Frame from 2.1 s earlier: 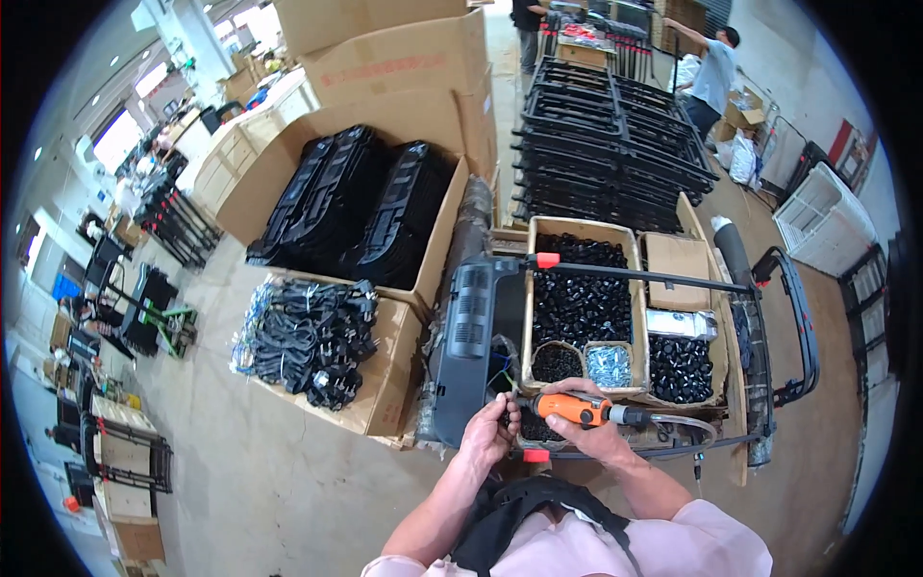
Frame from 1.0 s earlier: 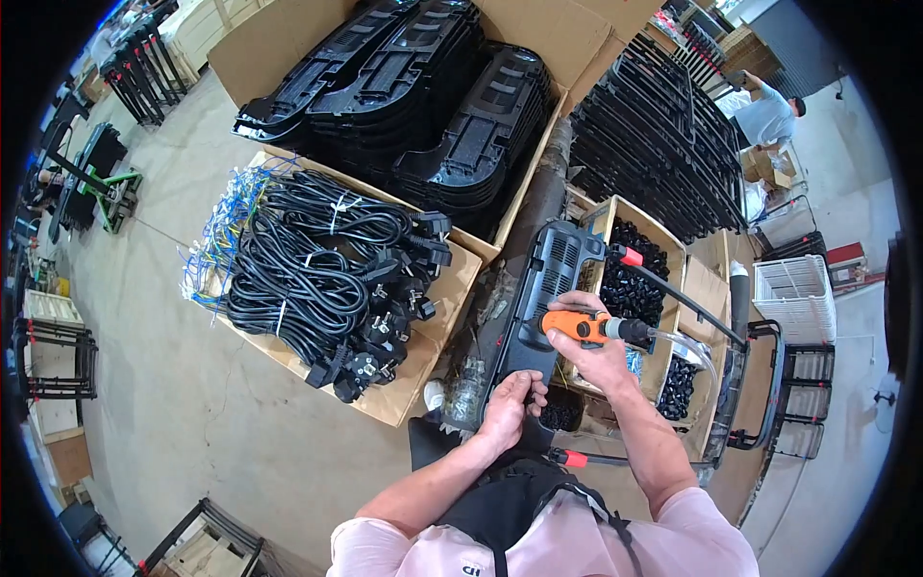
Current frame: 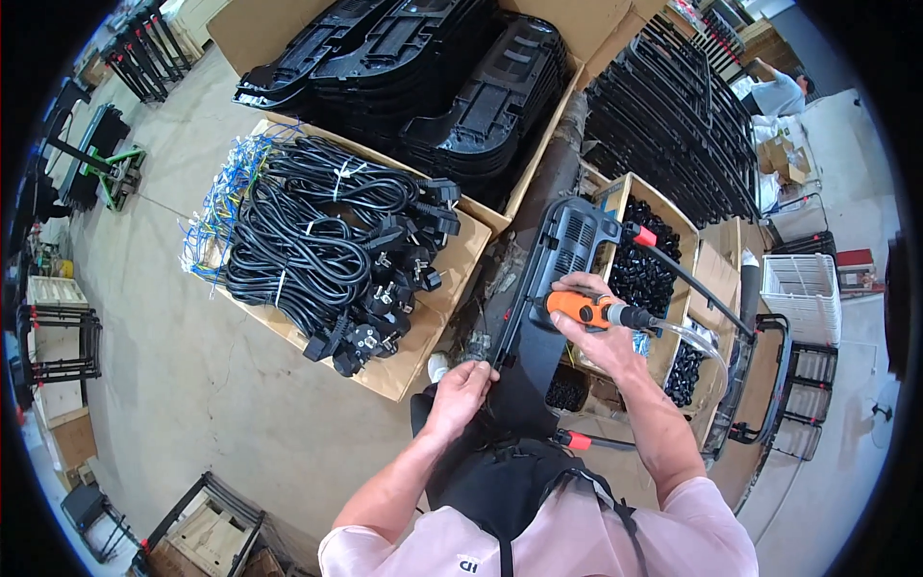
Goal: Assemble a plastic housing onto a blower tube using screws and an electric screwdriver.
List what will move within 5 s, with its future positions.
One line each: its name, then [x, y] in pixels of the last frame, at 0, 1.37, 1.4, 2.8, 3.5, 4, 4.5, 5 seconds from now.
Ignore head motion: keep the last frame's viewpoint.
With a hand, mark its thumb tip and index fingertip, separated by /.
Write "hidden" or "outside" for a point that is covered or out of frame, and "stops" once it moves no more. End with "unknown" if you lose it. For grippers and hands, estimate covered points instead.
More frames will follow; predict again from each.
orange electric screwdriver: [590, 310] [592, 308] [591, 307] [640, 454] [630, 477] [620, 478] [614, 477] [598, 467]
handful of black screws: hidden hidden hidden [546, 451] [545, 459] [532, 467] [521, 462] [511, 458]
left hand: [487, 367]/[496, 379] [507, 384]/[490, 364] [502, 389]/[484, 368] [546, 428]/[557, 428] [546, 437]/[558, 439] [537, 443]/[550, 444] [530, 411]/[540, 393] [532, 409]/[538, 391]
right hand: [556, 319]/[565, 283] [561, 318]/[565, 288] [559, 318]/[563, 287] [617, 464]/[629, 434] [606, 484]/[623, 459] [595, 481]/[614, 458] [589, 478]/[607, 455] [572, 470]/[586, 447]

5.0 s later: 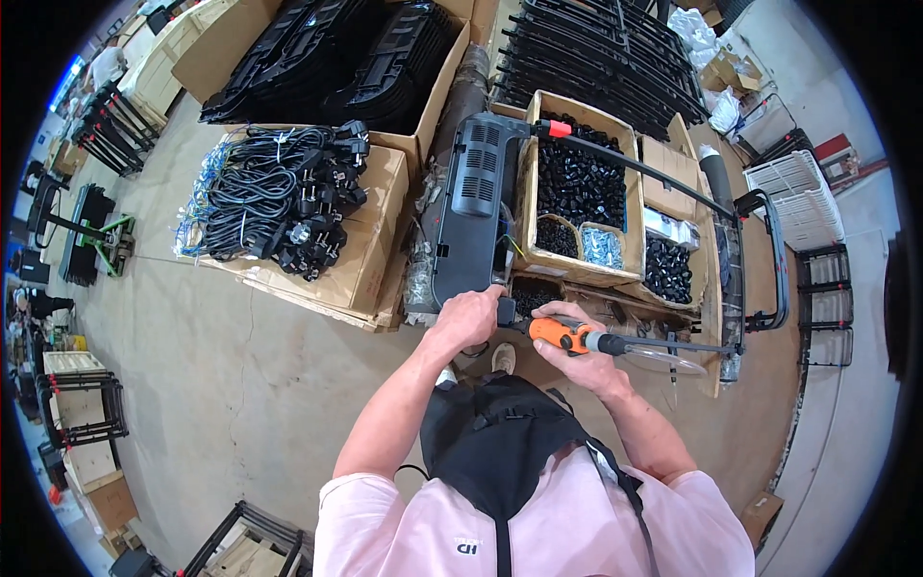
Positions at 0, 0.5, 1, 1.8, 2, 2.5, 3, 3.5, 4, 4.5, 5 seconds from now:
orange electric screwdriver: [568, 335] [557, 333] [571, 326] [581, 326] [577, 326] [561, 333] [557, 331] [539, 328] [509, 329] [515, 317] [524, 299]
handful of black screws: [487, 365] [475, 362] [488, 368] [487, 357] [489, 357] [485, 350] [485, 352] [491, 352] [482, 343] [472, 333] [462, 324]
left hand: [494, 306]/[498, 291] [468, 332]/[484, 341] [478, 342]/[495, 350] [484, 335]/[497, 328] [486, 336]/[498, 333] [476, 326]/[488, 329] [477, 325]/[488, 326] [478, 329]/[497, 328] [488, 344]/[497, 347] [469, 336]/[479, 338] [450, 297]/[464, 298]
right hand: [541, 344]/[545, 313] [533, 347]/[532, 318] [541, 341]/[542, 307] [551, 344]/[556, 303] [549, 342]/[552, 303] [533, 352]/[533, 313] [531, 351]/[530, 312] [512, 342]/[511, 306] [489, 342]/[486, 317] [492, 335]/[490, 305] [494, 318]/[497, 278]

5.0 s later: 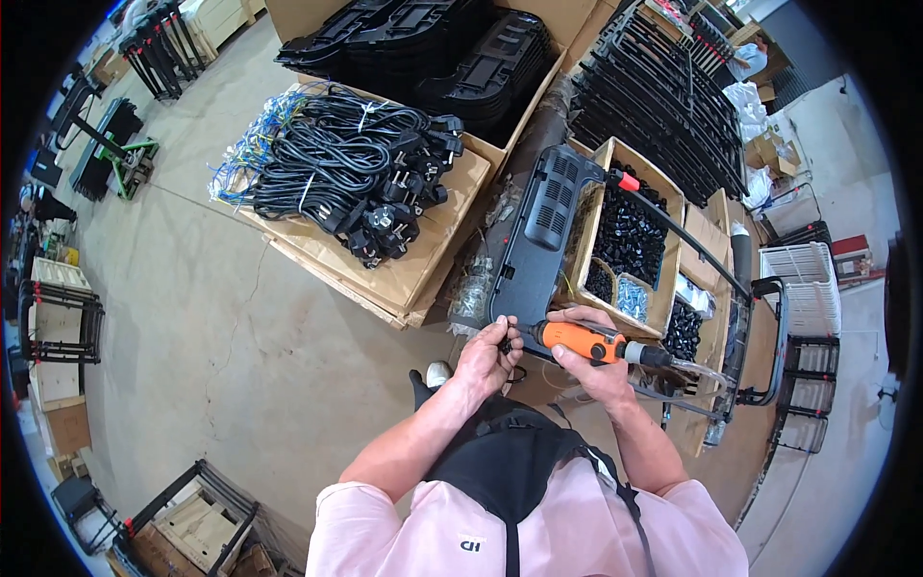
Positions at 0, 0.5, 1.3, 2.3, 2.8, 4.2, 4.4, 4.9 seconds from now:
orange electric screwdriver: [588, 342] [579, 320] [544, 293] [660, 263] [673, 236] [636, 154] [636, 154] [643, 157]
handful of black screws: [505, 346] [514, 335] hidden [541, 290] [577, 245] [591, 226] [590, 217] [587, 208]
left hand: [499, 318]/[512, 321] [503, 308]/[520, 314] [504, 338]/[521, 338] [542, 264]/[554, 268] [570, 219]/[579, 231] [589, 203]/[596, 208] [586, 193]/[595, 200] [580, 184]/[590, 187]
right hand: [557, 353]/[568, 317] [549, 330]/[560, 294] [518, 307]/[521, 284] [641, 268]/[644, 239] [657, 236]/[660, 215] [622, 161]/[622, 152] [621, 162]/[622, 152] [627, 161]/[629, 144]

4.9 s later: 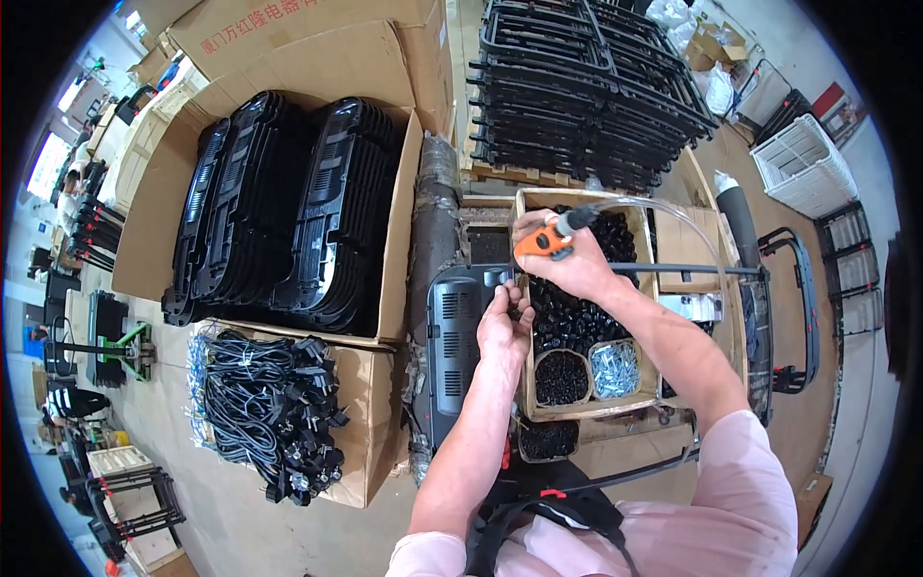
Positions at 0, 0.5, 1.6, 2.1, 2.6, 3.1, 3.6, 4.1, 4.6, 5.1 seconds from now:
orange electric screwdriver: [547, 239] [559, 245] [507, 230] [494, 235] [494, 230] [513, 264] [489, 269] [457, 272] [457, 269] [482, 276]
handful of black screws: [515, 310] [503, 297] [525, 332] [511, 342] [497, 351] [471, 321] [471, 322] [526, 385] hidden hidden
left hand: [496, 285]/[510, 281] [483, 273]/[495, 272] [510, 302]/[529, 300] [498, 330]/[506, 323] [482, 322]/[498, 323] [448, 303]/[459, 296] [444, 308]/[458, 299] [516, 363]/[530, 356] [513, 405]/[526, 402] [503, 422]/[515, 419]
right hand: [524, 262]/[521, 229] [529, 272]/[526, 232] [482, 258]/[478, 225] [473, 264]/[468, 244] [474, 262]/[468, 236] [479, 297]/[474, 252] [456, 305]/[449, 263] [431, 307]/[424, 277] [430, 307]/[429, 284] [450, 317]/[449, 276]

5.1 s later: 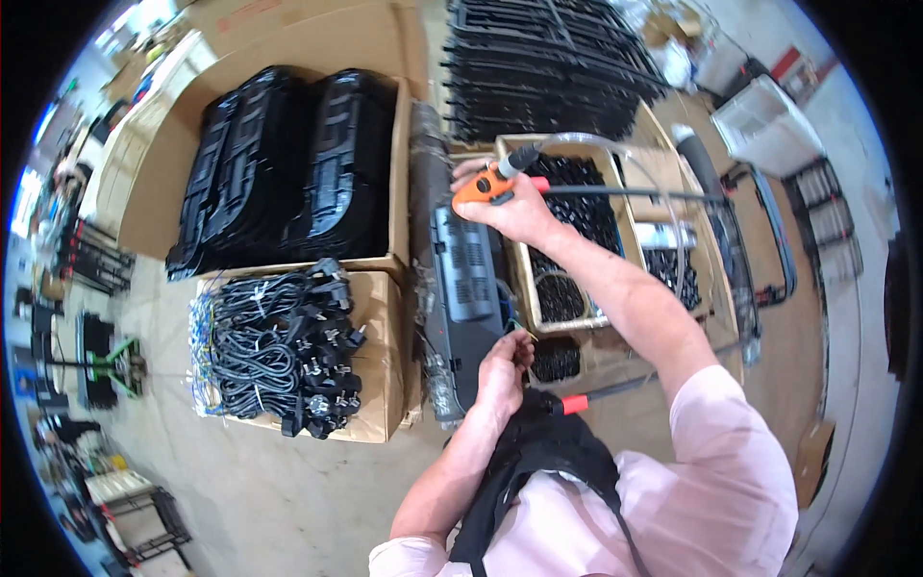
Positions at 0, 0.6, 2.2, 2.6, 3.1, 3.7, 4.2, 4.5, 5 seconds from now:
orange electric screwdriver: [487, 185] [690, 247] [612, 234] stops
few small silver screws: hidden hidden hidden [598, 284] [560, 332] [526, 362] [501, 369] [494, 375] hidden
left hand: [515, 337]/[526, 335] [558, 345]/[551, 351] [562, 333]/[563, 333] [552, 327]/[558, 329] [545, 332]/[552, 337] [512, 357]/[530, 362] [488, 360]/[508, 362] [482, 367]/[503, 370] [491, 402]/[500, 392]
right hand: [466, 212]/[463, 181] [665, 257]/[665, 234] [586, 303]/[584, 294] [598, 288]/[595, 288] [573, 327]/[567, 325] [536, 353]/[524, 351] [514, 374]/[507, 358] [503, 378]/[494, 364] [466, 370]/[458, 356]

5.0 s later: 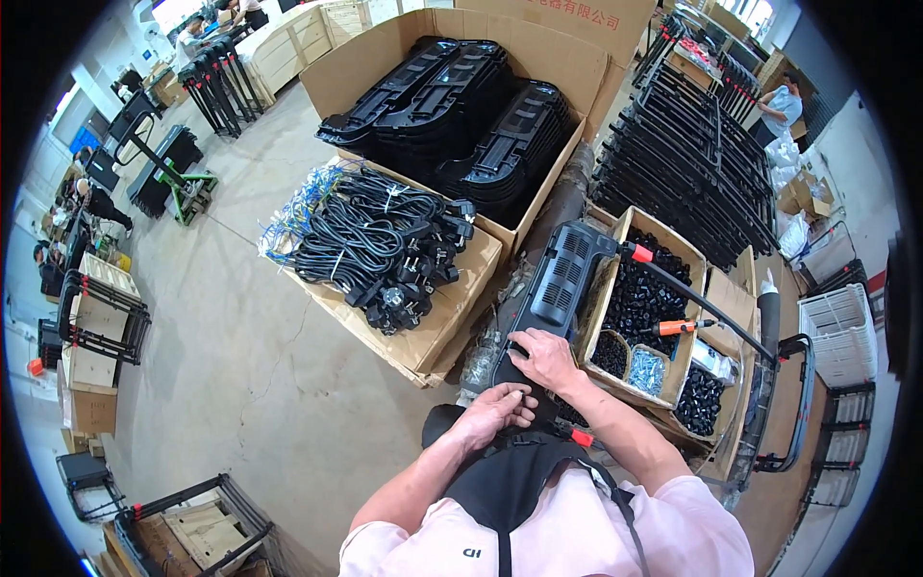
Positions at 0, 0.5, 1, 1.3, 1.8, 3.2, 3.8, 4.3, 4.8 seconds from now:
left hand: [519, 392]/[529, 391] [515, 377]/[526, 378] [537, 348]/[550, 353] [545, 337]/[556, 346] [549, 342]/[565, 352] [580, 369]/[583, 377] [590, 342]/[588, 347] [589, 333]/[599, 340] [612, 347]/[616, 354]
right hand: [514, 355]/[515, 340] [534, 343]/[526, 331] [554, 334]/[541, 332] [560, 346]/[560, 334] [561, 263]/[562, 250] [592, 359]/[591, 353] [602, 360]/[597, 357] [627, 348]/[628, 341] [651, 321]/[659, 323]

